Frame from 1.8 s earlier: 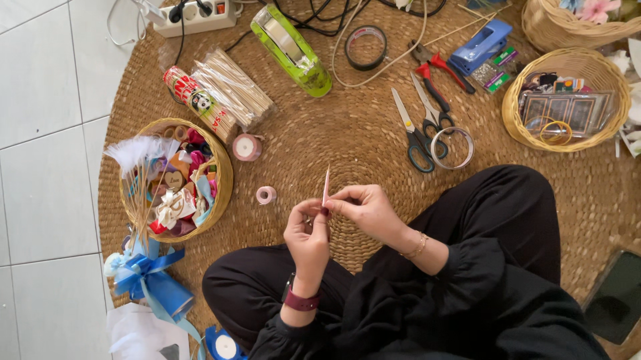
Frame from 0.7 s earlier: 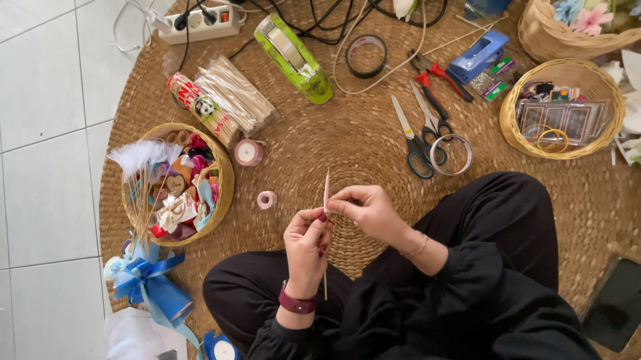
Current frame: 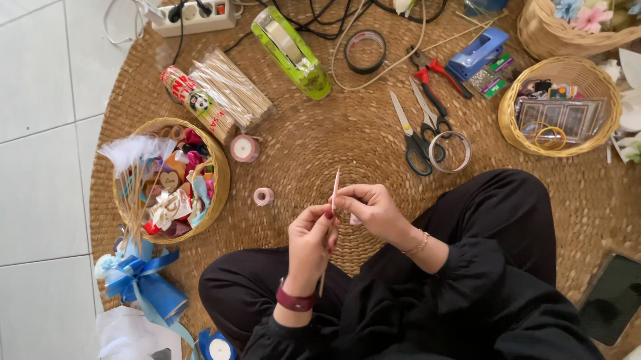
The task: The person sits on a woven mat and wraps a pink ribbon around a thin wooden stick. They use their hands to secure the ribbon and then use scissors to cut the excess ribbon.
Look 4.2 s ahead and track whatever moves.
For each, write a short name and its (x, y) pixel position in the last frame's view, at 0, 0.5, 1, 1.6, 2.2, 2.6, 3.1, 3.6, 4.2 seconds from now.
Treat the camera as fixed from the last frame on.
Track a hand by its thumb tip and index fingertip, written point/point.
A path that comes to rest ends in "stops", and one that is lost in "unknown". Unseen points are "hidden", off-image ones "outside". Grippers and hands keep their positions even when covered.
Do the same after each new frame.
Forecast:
thin wooden stick: (332, 212) (332, 211) (335, 227) (333, 202) (333, 221) (334, 201) (342, 216) outside outside
pink ribbon strip: (335, 195) (334, 196) (338, 199) (336, 192) (339, 195) (339, 191) (346, 216) outside outside
left hand: (330, 212)/(332, 208) (330, 214)/(331, 213) (332, 222)/(337, 221) (326, 213)/(330, 207) (330, 219)/(333, 216) (328, 214)/(330, 205) (336, 234)/(341, 226) outside outside
right hand: (334, 199)/(332, 197) (335, 200)/(332, 202) (332, 209)/(329, 216) (333, 199)/(330, 204) (334, 205)/(330, 206) (332, 200)/(330, 203) (348, 218)/(346, 226) outside outside

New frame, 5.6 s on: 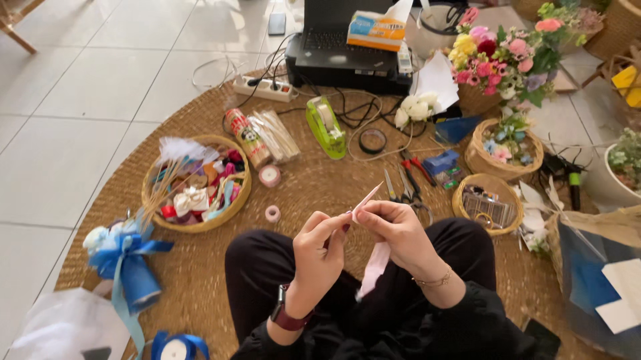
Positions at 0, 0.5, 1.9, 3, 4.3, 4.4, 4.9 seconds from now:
thin wooden stick: (356, 210) (347, 194) (345, 197) (346, 202) (344, 208) (346, 210) (350, 203)
pink ribbon strip: (376, 260) (368, 221) (363, 224) (359, 227) (366, 228) stops
left hand: (341, 224)/(352, 214) (345, 206)/(346, 197) (342, 204)/(342, 196) (344, 212)/(346, 209) (342, 215)/(343, 213) (344, 216)/(343, 215) (348, 210)/(349, 213)
right hand: (360, 215)/(356, 219) (348, 188)/(348, 190) (347, 197)/(348, 195) (346, 192)/(342, 192) (347, 197)/(342, 200) (349, 199)/(344, 202) (354, 197)/(351, 200)

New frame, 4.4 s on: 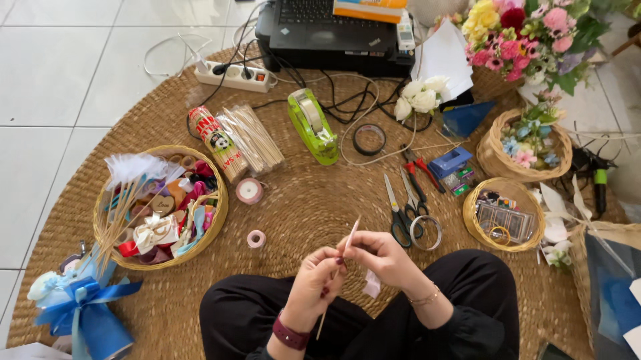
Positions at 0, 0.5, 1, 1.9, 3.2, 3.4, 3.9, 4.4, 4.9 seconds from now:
thin wooden stick: (342, 258) (346, 245) (339, 245) (326, 287) (327, 294) (332, 274) (338, 242) (333, 248) (331, 240)
pink ribbon strip: (372, 283) (370, 281) (344, 239) (363, 300) (360, 297) (362, 285) (360, 276) stops
left hand: (340, 260)/(338, 259) (345, 254)/(346, 256) (331, 246)/(332, 236) (331, 250)/(334, 250) (327, 244)/(331, 246) (342, 259)/(337, 238) (333, 251)/(337, 248) (332, 252)/(334, 250) (325, 249)/(329, 247)
right hand: (346, 252)/(339, 252) (351, 237)/(348, 240) (342, 246)/(339, 248) (327, 271)/(331, 277) (324, 274)/(322, 278) (337, 243)/(334, 244) (336, 238)/(334, 238) (333, 242)/(331, 240) (335, 242)/(338, 243)

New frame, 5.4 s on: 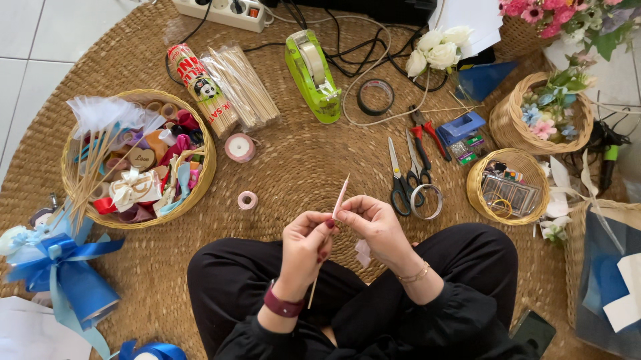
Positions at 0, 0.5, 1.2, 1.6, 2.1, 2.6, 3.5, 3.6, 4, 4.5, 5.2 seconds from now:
thin wooden stick: (332, 222) (330, 235) (334, 223) (335, 221) (337, 209) (333, 228) (337, 220) (339, 222) (344, 217) stops
pink ribbon strip: (363, 251) (370, 251) (341, 207) (342, 207) (365, 249) (365, 252) (364, 248) (366, 249) (370, 252) (367, 254) (348, 204)

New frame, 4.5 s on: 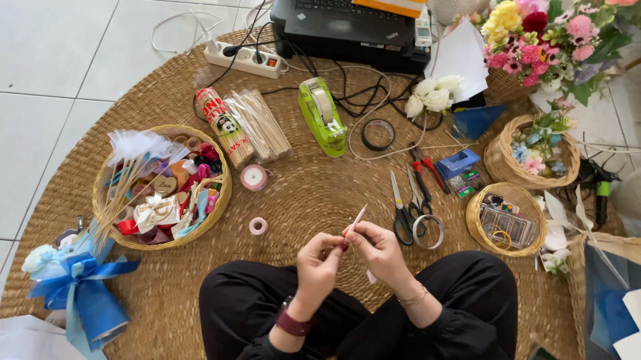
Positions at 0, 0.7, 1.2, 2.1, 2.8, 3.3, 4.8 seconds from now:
pink ribbon strip: (371, 275) (353, 227) (353, 227) (349, 240) (347, 235) (344, 231) (370, 280)

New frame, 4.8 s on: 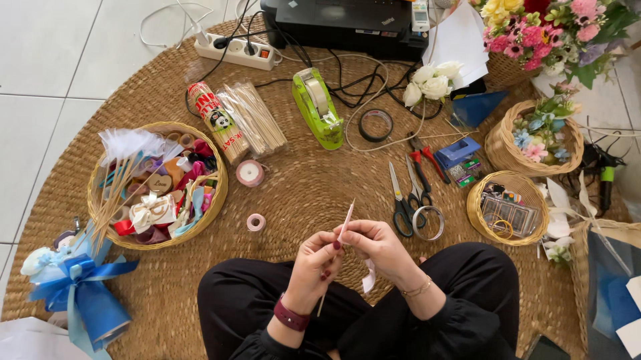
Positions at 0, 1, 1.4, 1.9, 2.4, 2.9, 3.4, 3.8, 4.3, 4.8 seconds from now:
thin wooden stick: (338, 242) (331, 261) (331, 269) (331, 271) (331, 267) (338, 241) (348, 223) (347, 224) (337, 238) (335, 239)
pink ribbon strip: (369, 276) (332, 238) (328, 244) (326, 246) (324, 246) (344, 224) (352, 215) (350, 218) (341, 225) (342, 233)
left hand: (339, 245)/(334, 242) (329, 236)/(333, 232) (326, 235)/(330, 232) (324, 234)/(325, 233) (319, 230)/(320, 229) (342, 239)/(338, 233) (340, 239)/(342, 235) (338, 239)/(343, 234) (333, 242)/(334, 239) (333, 245)/(331, 241)
right hand: (343, 236)/(335, 234) (329, 246)/(327, 248) (327, 254)/(325, 258) (327, 254)/(325, 259) (326, 255)/(324, 260) (342, 230)/(337, 232) (346, 224)/(343, 224) (347, 224)/(341, 225) (340, 230)/(334, 229) (341, 230)/(337, 235)

